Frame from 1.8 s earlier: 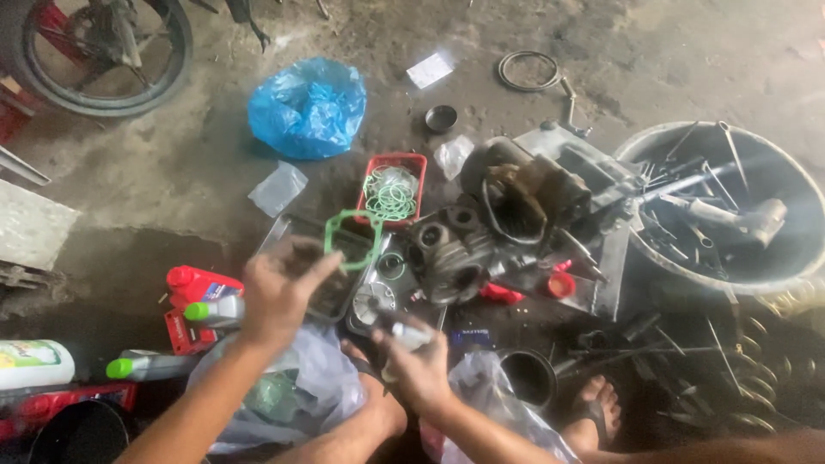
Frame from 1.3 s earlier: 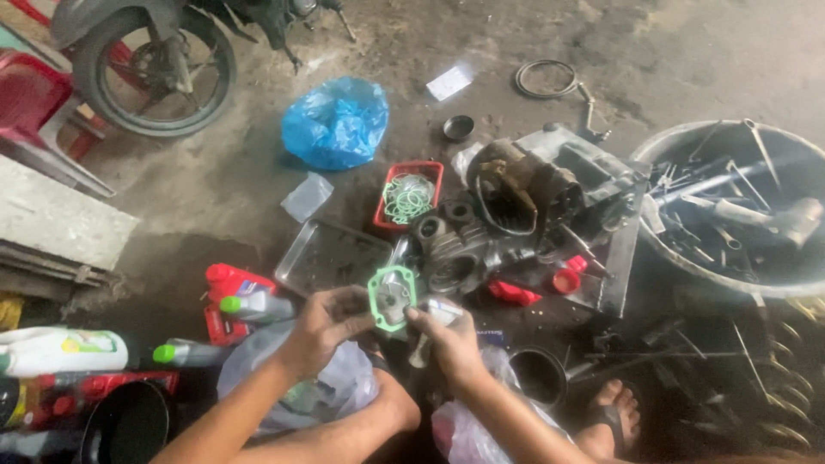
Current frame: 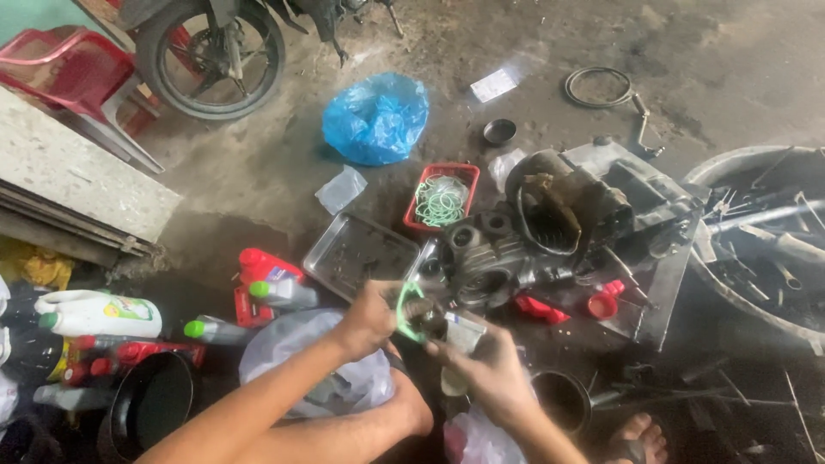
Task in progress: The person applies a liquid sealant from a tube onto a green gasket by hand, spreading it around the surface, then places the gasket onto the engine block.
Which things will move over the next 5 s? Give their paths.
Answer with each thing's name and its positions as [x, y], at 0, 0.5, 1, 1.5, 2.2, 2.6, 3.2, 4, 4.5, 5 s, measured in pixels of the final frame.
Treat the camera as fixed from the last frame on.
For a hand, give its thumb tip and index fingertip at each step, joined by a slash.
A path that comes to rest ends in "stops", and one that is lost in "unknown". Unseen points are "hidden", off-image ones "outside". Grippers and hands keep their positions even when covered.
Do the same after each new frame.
green gasket: [411, 312] [399, 315] [393, 321] [399, 322] [418, 338] [418, 338] [426, 344] [426, 337] [422, 329] [415, 318]
sealant tube: [460, 345] [557, 293] [527, 346] [517, 356] [523, 359] [526, 356] [520, 365] [498, 378] [492, 382] [485, 385]
left hand: [431, 313]/[441, 288] [427, 309]/[433, 300] [422, 310]/[429, 308] [427, 324]/[427, 316] [442, 345]/[440, 335] [440, 347]/[443, 335] [445, 349]/[452, 332] [444, 344]/[445, 334] [443, 335]/[444, 327] [437, 325]/[436, 314]
right hand: [428, 346]/[428, 327] [543, 298]/[537, 300] [490, 338]/[516, 317] [480, 342]/[503, 327] [490, 342]/[508, 331] [490, 337]/[513, 327] [482, 350]/[501, 336] [459, 366]/[480, 351] [450, 372]/[475, 352] [439, 375]/[464, 358]

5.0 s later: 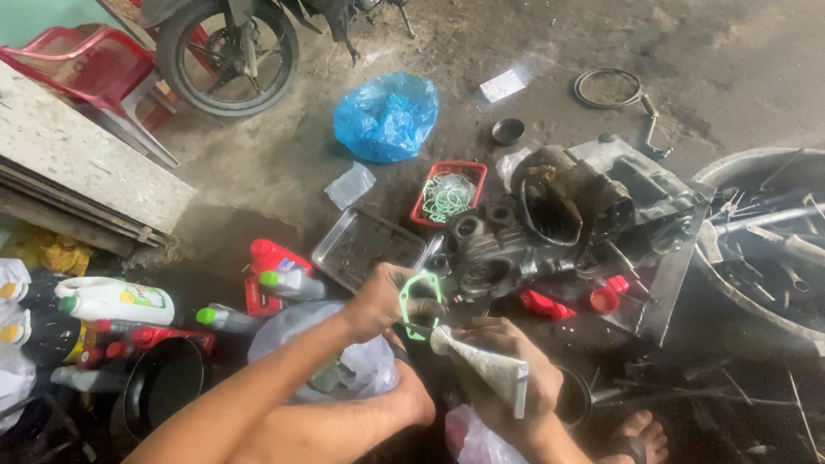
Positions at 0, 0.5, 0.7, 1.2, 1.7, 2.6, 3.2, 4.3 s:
green gasket: [421, 305] [415, 295] [412, 294] [405, 289] [409, 289] [410, 291] [413, 297] [425, 320]
sealant tube: [487, 365] [486, 365] [486, 366] [492, 363] [493, 364] [514, 348] [520, 350] [529, 346]
left hand: [443, 312]/[441, 302] [439, 303]/[437, 293] [437, 302]/[436, 292] [430, 291]/[429, 285] [436, 292]/[433, 286] [438, 290]/[433, 289] [445, 301]/[439, 302] [449, 330]/[450, 320]
right hand: [443, 355]/[468, 340] [445, 356]/[468, 336] [443, 355]/[466, 339] [450, 351]/[477, 337] [448, 356]/[472, 338] [473, 335]/[498, 325] [484, 334]/[504, 325] [485, 336]/[515, 321]

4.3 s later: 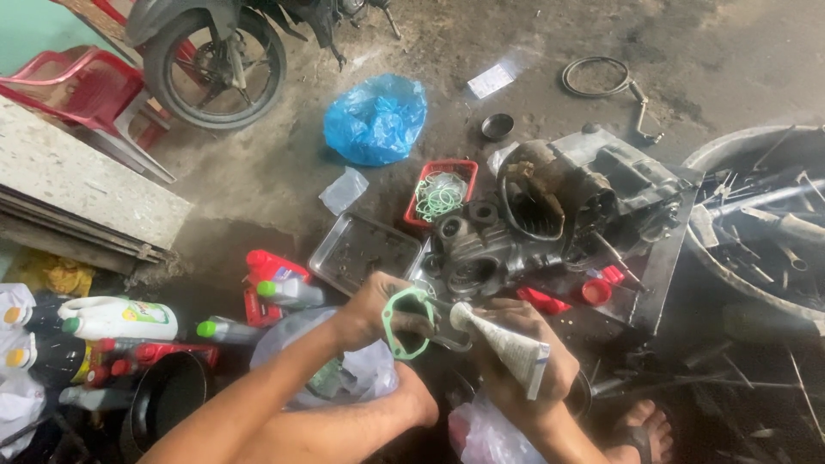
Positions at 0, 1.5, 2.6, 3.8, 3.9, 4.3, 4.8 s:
green gasket: [409, 324] [391, 299] [413, 307] [430, 326] [431, 326] [429, 325] [420, 319]
sealant tube: [507, 344] [488, 351] [475, 370] [502, 354] [503, 352] [509, 344] [526, 331]
left hand: [432, 332]/[434, 322] [423, 302]/[420, 300] [440, 314]/[436, 303] [450, 332]/[451, 318] [452, 331]/[451, 319] [451, 332]/[452, 317] [446, 326]/[439, 317]
right hand: [464, 337]/[492, 320] [449, 342]/[478, 328] [442, 358]/[458, 341] [461, 340]/[485, 326] [462, 342]/[488, 323] [471, 330]/[497, 318] [487, 309]/[512, 304]

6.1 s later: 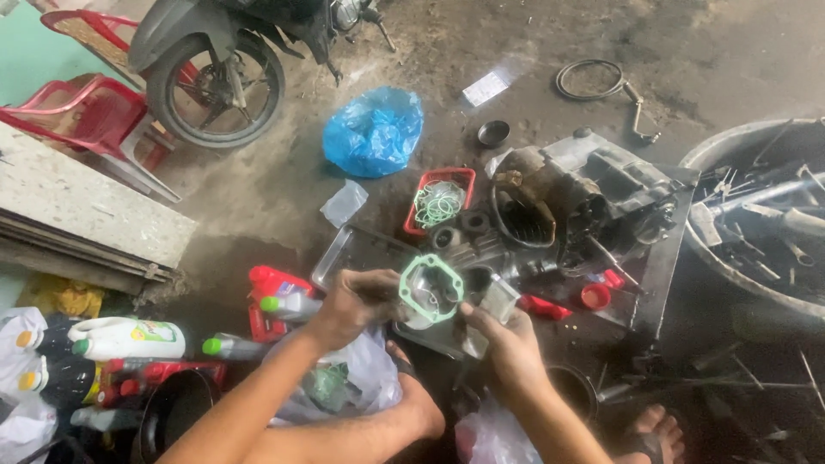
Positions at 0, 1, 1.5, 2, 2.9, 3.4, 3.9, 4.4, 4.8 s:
green gasket: [431, 289] [432, 305] [427, 300] [425, 315] [398, 270] [405, 273] [424, 284] [421, 308] [402, 298]
sealant tube: [491, 313] [451, 350] [439, 366] [451, 343] [438, 357] [426, 367] [432, 361] [443, 346] [453, 351]
left hand: [407, 316]/[414, 296] [415, 322]/[426, 305] [412, 316]/[419, 305] [413, 334]/[419, 316] [387, 285]/[389, 277] [398, 289]/[398, 285] [413, 304]/[415, 291] [413, 322]/[420, 305] [385, 306]/[389, 311]
right hand: [464, 309]/[466, 313] [471, 361]/[439, 284] [466, 361]/[418, 302] [471, 348]/[439, 282] [462, 359]/[425, 291] [452, 366]/[413, 304] [449, 367]/[421, 294] [460, 356]/[436, 281] [468, 347]/[437, 287]

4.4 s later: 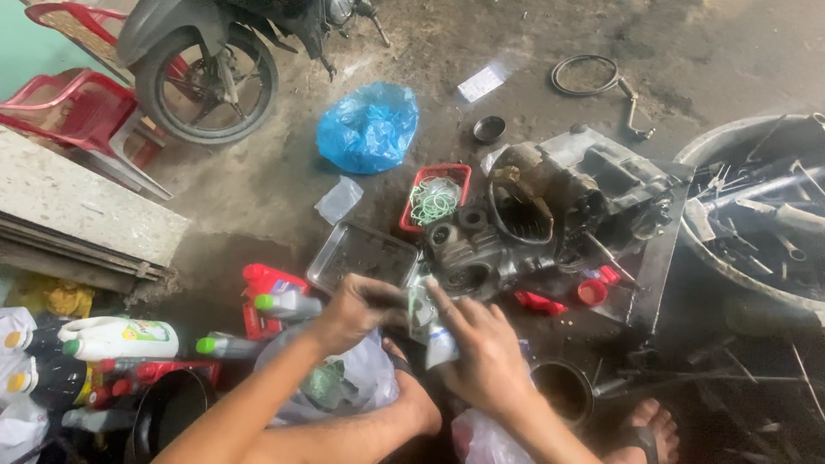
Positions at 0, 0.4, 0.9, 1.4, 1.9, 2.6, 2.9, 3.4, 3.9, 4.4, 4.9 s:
green gasket: [419, 307] [399, 297] [391, 289] [389, 255] [403, 258] [420, 262] hidden hidden hidden hidden hidden
sealant tube: [441, 345] [451, 350] [432, 379] [563, 300] [575, 291] [569, 290] [573, 288] stops
left hand: [411, 321]/[418, 304] [382, 306]/[386, 311] [374, 299]/[377, 307] [384, 281]/[384, 265] [397, 279]/[392, 264] [413, 286]/[412, 270] [421, 285]/[421, 269] [422, 277]/[419, 258] [420, 269]/[425, 259] [428, 276]/[427, 256] [420, 275]/[407, 240]
right hand: [458, 355]/[434, 280] [467, 346]/[435, 286] [423, 354]/[401, 321] [528, 287]/[532, 253] [538, 286]/[542, 246] stops

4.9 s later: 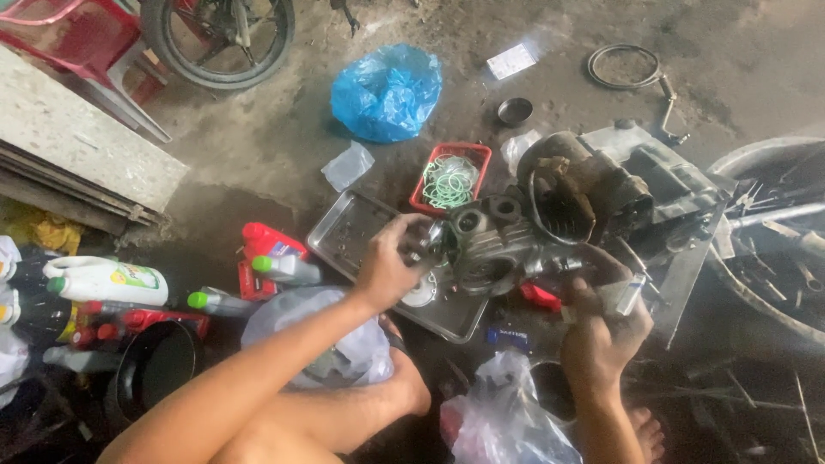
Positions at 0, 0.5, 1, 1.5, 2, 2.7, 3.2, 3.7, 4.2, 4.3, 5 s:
sealant tube: [620, 296] [624, 294] [617, 301] hidden hidden [459, 366] [459, 361] [459, 355] [470, 326] [478, 328] [542, 326]
round silver metal disc: [420, 290] [420, 290] [420, 290] [420, 290] [420, 290] [449, 311] [451, 302] stops
small metal engine cover: hidden hidden hidden hidden hidden [407, 269] [410, 260] [401, 258] [432, 299] [443, 304] [427, 282]
left hand: [441, 262]/[431, 223] [450, 284]/[434, 218] [407, 253]/[408, 241] [377, 364]/[386, 349] [383, 353]/[394, 322] [428, 302]/[434, 300] [414, 270]/[430, 256] [411, 265]/[406, 258] [424, 338]/[426, 311] [435, 336]/[431, 323] [447, 300]/[437, 273]
right hand: [576, 286]/[583, 250] [575, 286]/[582, 252] [576, 283]/[586, 252] [460, 386]/[453, 372] [473, 444]/[494, 443] [471, 376]/[455, 352] [466, 383]/[461, 372] [457, 367]/[452, 338] [444, 315]/[450, 302] [450, 320]/[457, 306] [503, 308]/[506, 293]

